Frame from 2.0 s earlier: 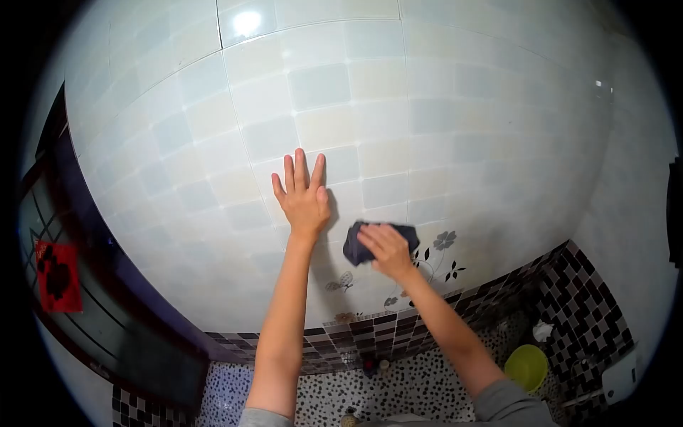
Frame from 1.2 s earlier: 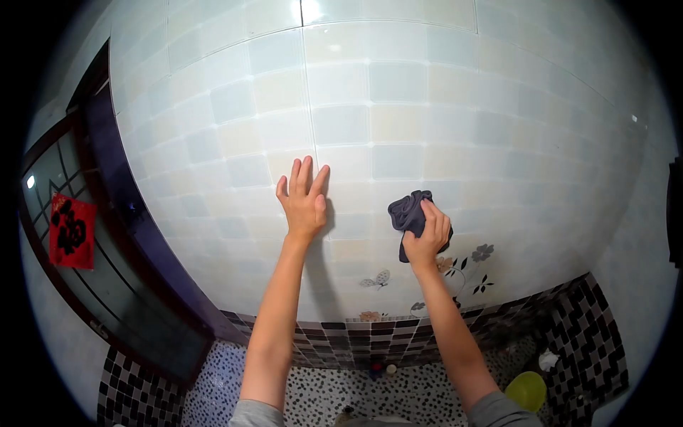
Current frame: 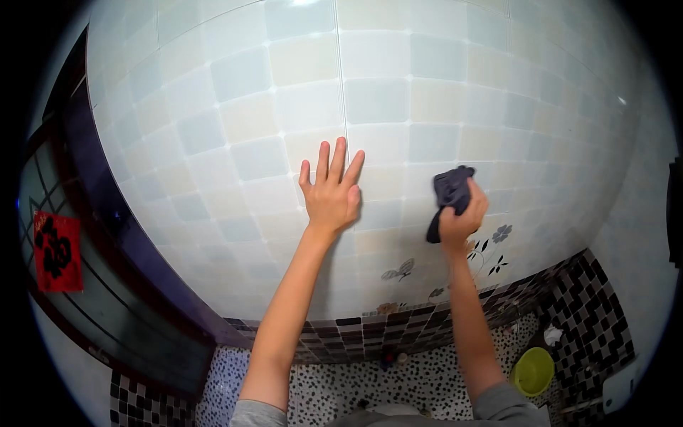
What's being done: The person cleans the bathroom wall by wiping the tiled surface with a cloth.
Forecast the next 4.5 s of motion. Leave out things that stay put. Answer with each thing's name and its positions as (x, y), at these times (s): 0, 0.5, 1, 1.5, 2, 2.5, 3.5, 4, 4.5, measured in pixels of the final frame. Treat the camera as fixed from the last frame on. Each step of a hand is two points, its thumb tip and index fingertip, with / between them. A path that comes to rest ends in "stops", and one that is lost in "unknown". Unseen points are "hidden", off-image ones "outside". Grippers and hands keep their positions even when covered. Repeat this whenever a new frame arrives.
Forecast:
dark gray cloth: (451, 199) (407, 221) (472, 218) (520, 204) (504, 174) (503, 84) (568, 87) (543, 67) (563, 77)
left hand: (352, 181)/(359, 152) (352, 182)/(357, 153) (408, 191)/(406, 162) (475, 182)/(475, 155) (465, 153)/(455, 122) (477, 111)/(454, 71) (504, 68)/(504, 39) (501, 67)/(495, 34) (510, 66)/(510, 39)
right hand: (455, 207)/(469, 179) (402, 230)/(385, 214) (473, 227)/(466, 206) (519, 212)/(515, 197) (494, 180)/(490, 172) (487, 74)/(481, 57) (561, 75)/(569, 57) (527, 57)/(536, 34) (553, 66)/(564, 47)

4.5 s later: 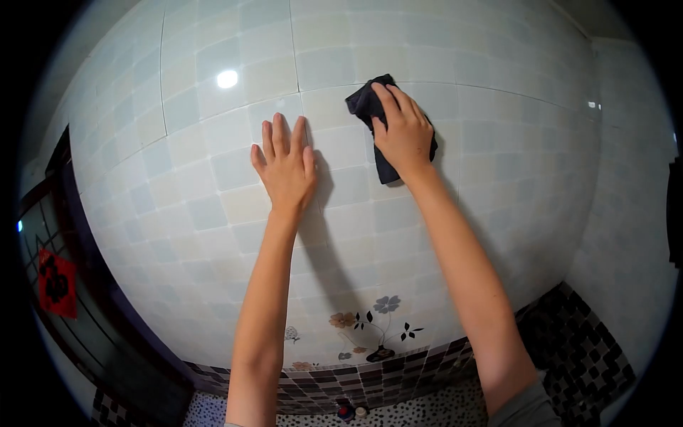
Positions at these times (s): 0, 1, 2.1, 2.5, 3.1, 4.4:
dark gray cloth: (388, 125) (414, 133) (438, 197) (438, 154) (362, 171) (356, 157)
left hand: (304, 148)/(301, 117) (328, 146)/(325, 114) (329, 171)/(334, 139) (310, 177)/(308, 144) (290, 183)/(295, 154) (295, 187)/(299, 153)
right hand: (376, 117)/(375, 85) (396, 125)/(399, 94) (429, 196)/(433, 171) (433, 134)/(445, 111) (342, 176)/(330, 152) (342, 158)/(328, 132)

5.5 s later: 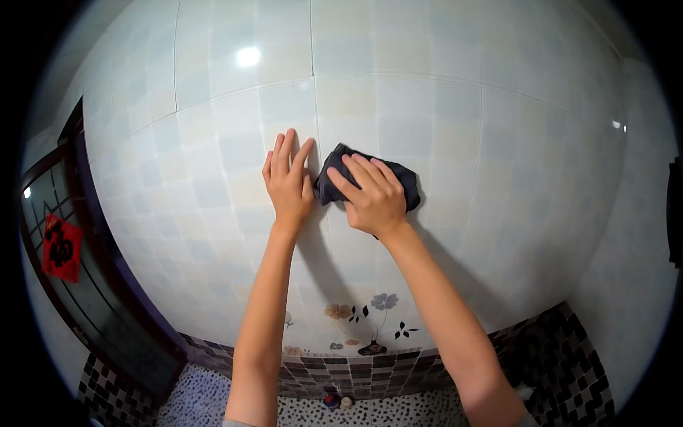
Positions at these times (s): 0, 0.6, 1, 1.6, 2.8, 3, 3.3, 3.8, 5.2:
dark gray cloth: (367, 183) (366, 182) (355, 161) (382, 202) (433, 177) (416, 161) (382, 222) (426, 202) (359, 266)
left hand: (299, 173)/(311, 141) (305, 184)/(306, 147) (294, 184)/(292, 150) (301, 191)/(310, 159) (304, 192)/(311, 160) (305, 192)/(311, 159) (314, 191)/(316, 160) (324, 197)/(327, 164) (309, 202)/(320, 171)
right hand: (351, 190)/(332, 171) (358, 181)/(337, 159) (338, 165)/(321, 144) (378, 201)/(361, 181) (433, 163)/(441, 135) (412, 150)/(417, 119) (370, 230)/(355, 212) (427, 196)/(426, 169) (348, 272)/(331, 266)

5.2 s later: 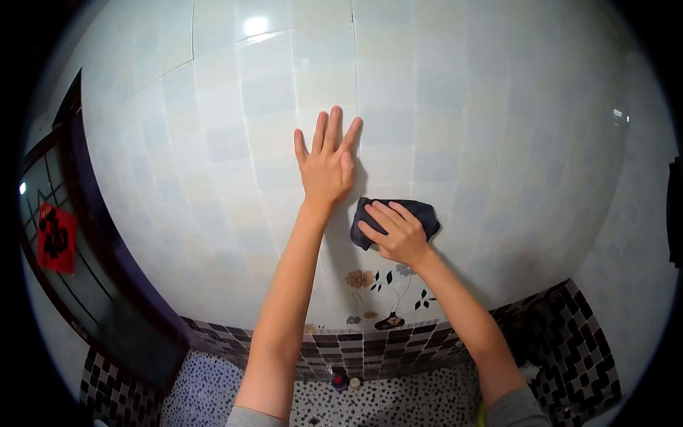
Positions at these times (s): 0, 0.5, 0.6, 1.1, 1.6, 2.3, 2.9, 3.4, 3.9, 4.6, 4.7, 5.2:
dark gray cloth: (393, 222) (422, 189) (420, 193) (399, 255) (419, 199) (453, 200) (500, 112) (468, 207) (490, 151) (491, 188) (488, 191) (412, 246)
left hand: (345, 149)/(356, 119) (349, 151)/(356, 120) (353, 159)/(362, 128) (351, 183)/(359, 154) (354, 183)/(359, 153) (351, 185)/(356, 157) (400, 151)/(405, 123) (413, 175)/(419, 146) (405, 178)/(413, 150) (404, 182)/(413, 155) stops
right hand: (381, 230)/(364, 222) (420, 192)/(407, 169) (416, 195)/(404, 173) (381, 262)/(372, 258) (415, 202)/(406, 182) (450, 205)/(444, 183) (496, 103)/(502, 77) (457, 212)/(451, 196) (483, 150)/(484, 124) (490, 191)/(487, 169) (486, 196)/(488, 173) (394, 252)/(382, 245)

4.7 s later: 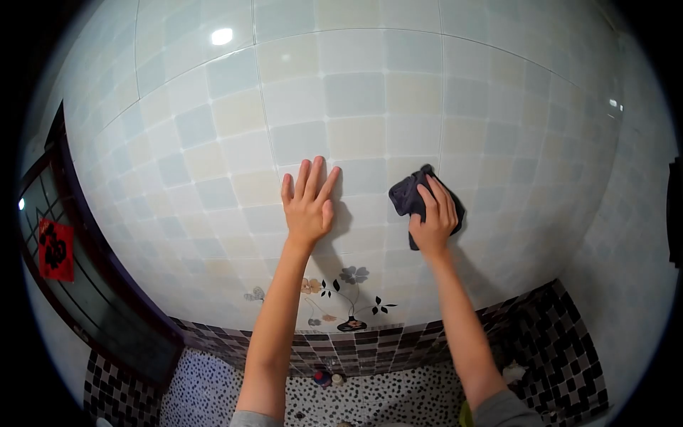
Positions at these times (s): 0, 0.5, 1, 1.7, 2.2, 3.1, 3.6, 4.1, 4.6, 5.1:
dark gray cloth: (425, 203) (345, 260) (407, 247) (431, 252) (480, 238) (529, 128) (516, 104) (474, 99) (487, 121) (479, 151)
left hand: (325, 197)/(335, 168) (324, 199)/(335, 171) (322, 199)/(335, 171) (427, 258)/(408, 209) (482, 243)/(460, 194) (441, 125)/(450, 98) (441, 113)/(444, 74) (406, 99)/(416, 61) (413, 121)/(422, 85) (416, 120)/(423, 85)
right hand: (425, 207)/(421, 184) (326, 264)/(313, 258) (405, 250)/(398, 233) (434, 250)/(450, 227) (480, 233)/(488, 209) (535, 119)/(554, 108) (507, 90)/(523, 67) (451, 103)/(453, 69) (474, 117)/(480, 87) (467, 158)/(463, 132)

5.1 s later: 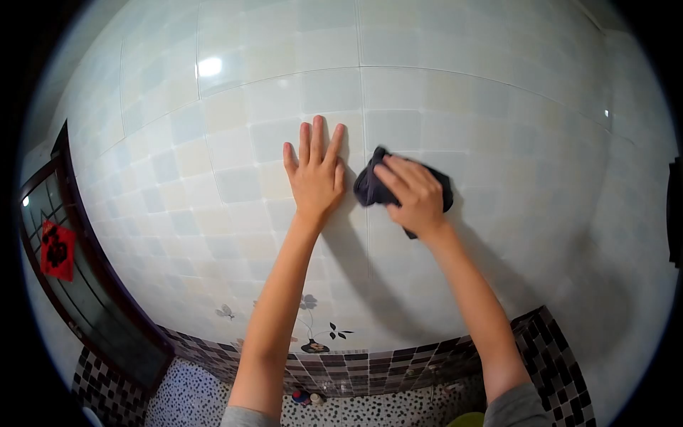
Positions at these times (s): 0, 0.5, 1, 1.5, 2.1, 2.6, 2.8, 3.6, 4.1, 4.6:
dark gray cloth: (401, 187) (409, 180) (398, 241) (440, 153) (486, 126) (420, 115) (465, 114) (415, 119) (432, 213) (467, 179)
left hand: (335, 160)/(339, 125) (335, 159)/(339, 125) (324, 175)/(337, 140) (379, 154)/(389, 121) (383, 151)/(393, 118) (377, 150)/(377, 115) (377, 150)/(382, 117) (362, 155)/(355, 124) (349, 159)/(353, 133) (384, 180)/(387, 149)
right hand: (392, 194)/(377, 169) (398, 180)/(380, 157) (383, 247)/(365, 239) (434, 151)/(434, 116) (487, 109)/(502, 86) (406, 107)/(407, 74) (456, 105)/(465, 73) (395, 111)/(387, 80) (414, 226)/(402, 210) (462, 174)/(460, 146)

